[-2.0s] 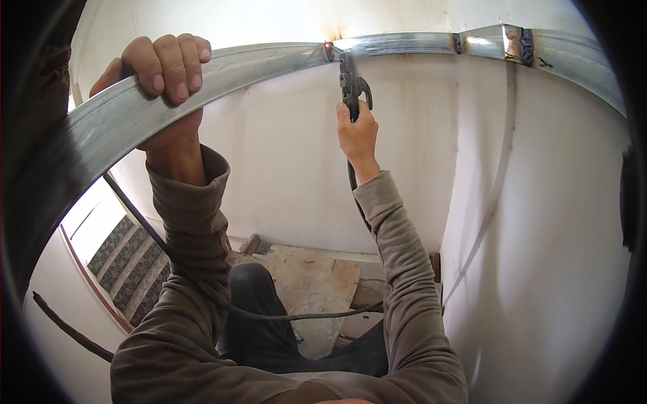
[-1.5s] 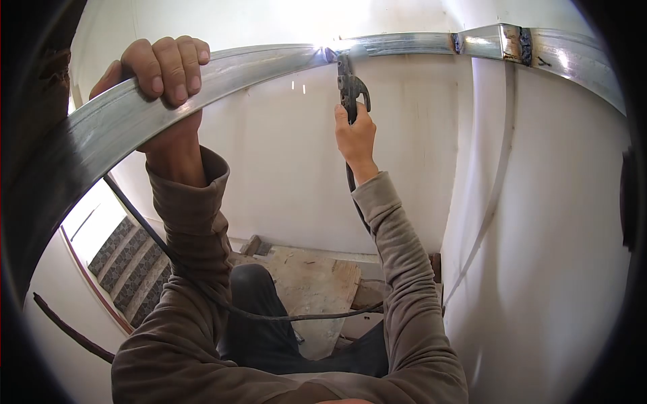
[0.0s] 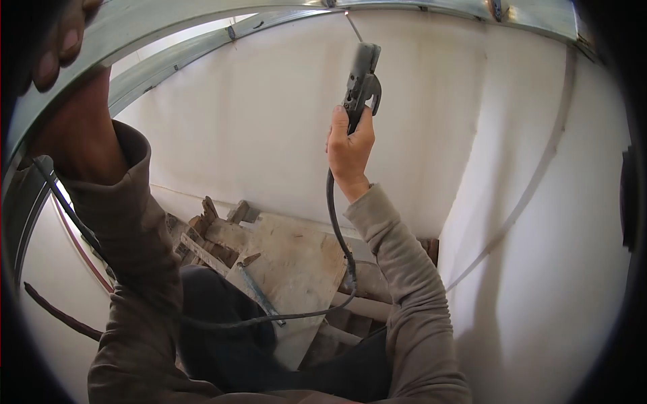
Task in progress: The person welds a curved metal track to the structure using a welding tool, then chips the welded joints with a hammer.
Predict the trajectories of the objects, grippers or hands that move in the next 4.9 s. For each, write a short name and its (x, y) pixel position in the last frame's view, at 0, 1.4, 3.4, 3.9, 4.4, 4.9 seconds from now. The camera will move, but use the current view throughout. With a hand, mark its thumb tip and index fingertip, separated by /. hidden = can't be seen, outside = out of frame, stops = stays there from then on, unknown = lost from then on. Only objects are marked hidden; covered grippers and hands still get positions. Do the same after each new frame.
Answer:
black welding electrode holder with cable: (359, 93) (342, 109) (276, 259) stops
chipping hammer with blue-gray metal handle: (260, 293) (260, 293) (260, 293) (258, 285) (308, 129) (304, 116)
right hand: (339, 109)/(341, 117) (323, 134)/(327, 134) (262, 279)/(266, 271) (253, 288)/(262, 283) (295, 131)/(289, 142) (311, 101)/(291, 111)

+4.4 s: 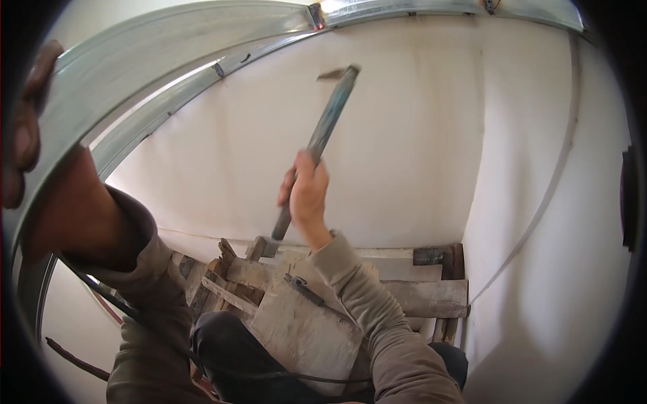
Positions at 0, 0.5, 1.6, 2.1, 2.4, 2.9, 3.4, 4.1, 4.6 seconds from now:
chipping hammer with blue-gray metal handle: (316, 146) (310, 127) hidden (491, 89) (466, 100) (430, 117) (472, 167) (520, 97) (521, 103)
right hand: (301, 152)/(296, 165) (314, 112)/(294, 127) unknown

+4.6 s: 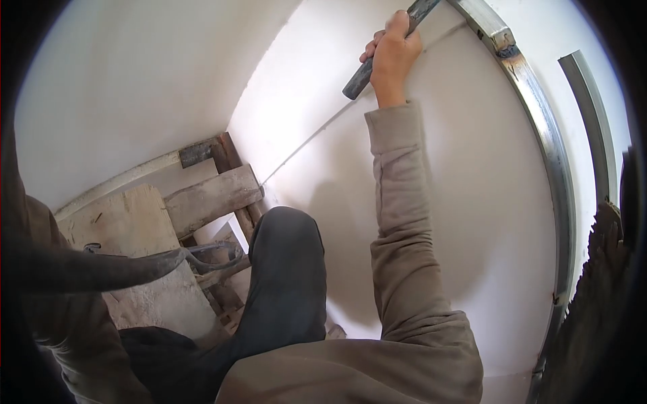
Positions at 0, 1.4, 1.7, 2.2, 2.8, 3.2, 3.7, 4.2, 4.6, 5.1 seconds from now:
chipping hammer with blue-gray metal handle: (403, 24) (391, 26) (379, 17) (375, 13) (374, 9) (374, 5) (372, 6) (374, 8) (377, 3) outside
right hand: (402, 13)/(388, 25) outside/(389, 6) outside/(383, 3) outside outside/(368, 5) outside/(362, 2) outside/(360, 5) outside/(362, 5) outside/(368, 3) outside

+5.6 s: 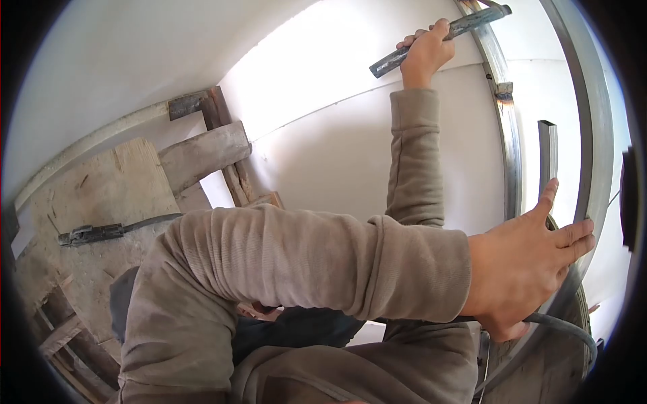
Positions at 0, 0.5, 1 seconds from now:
chipping hammer with blue-gray metal handle: (438, 36) (435, 42) (367, 63)
left hand: (523, 324)/(547, 271) (525, 319)/(547, 267) (529, 342)/(543, 311)
right hand: (442, 23)/(430, 28) (433, 28)/(421, 32) (350, 64)/(351, 81)

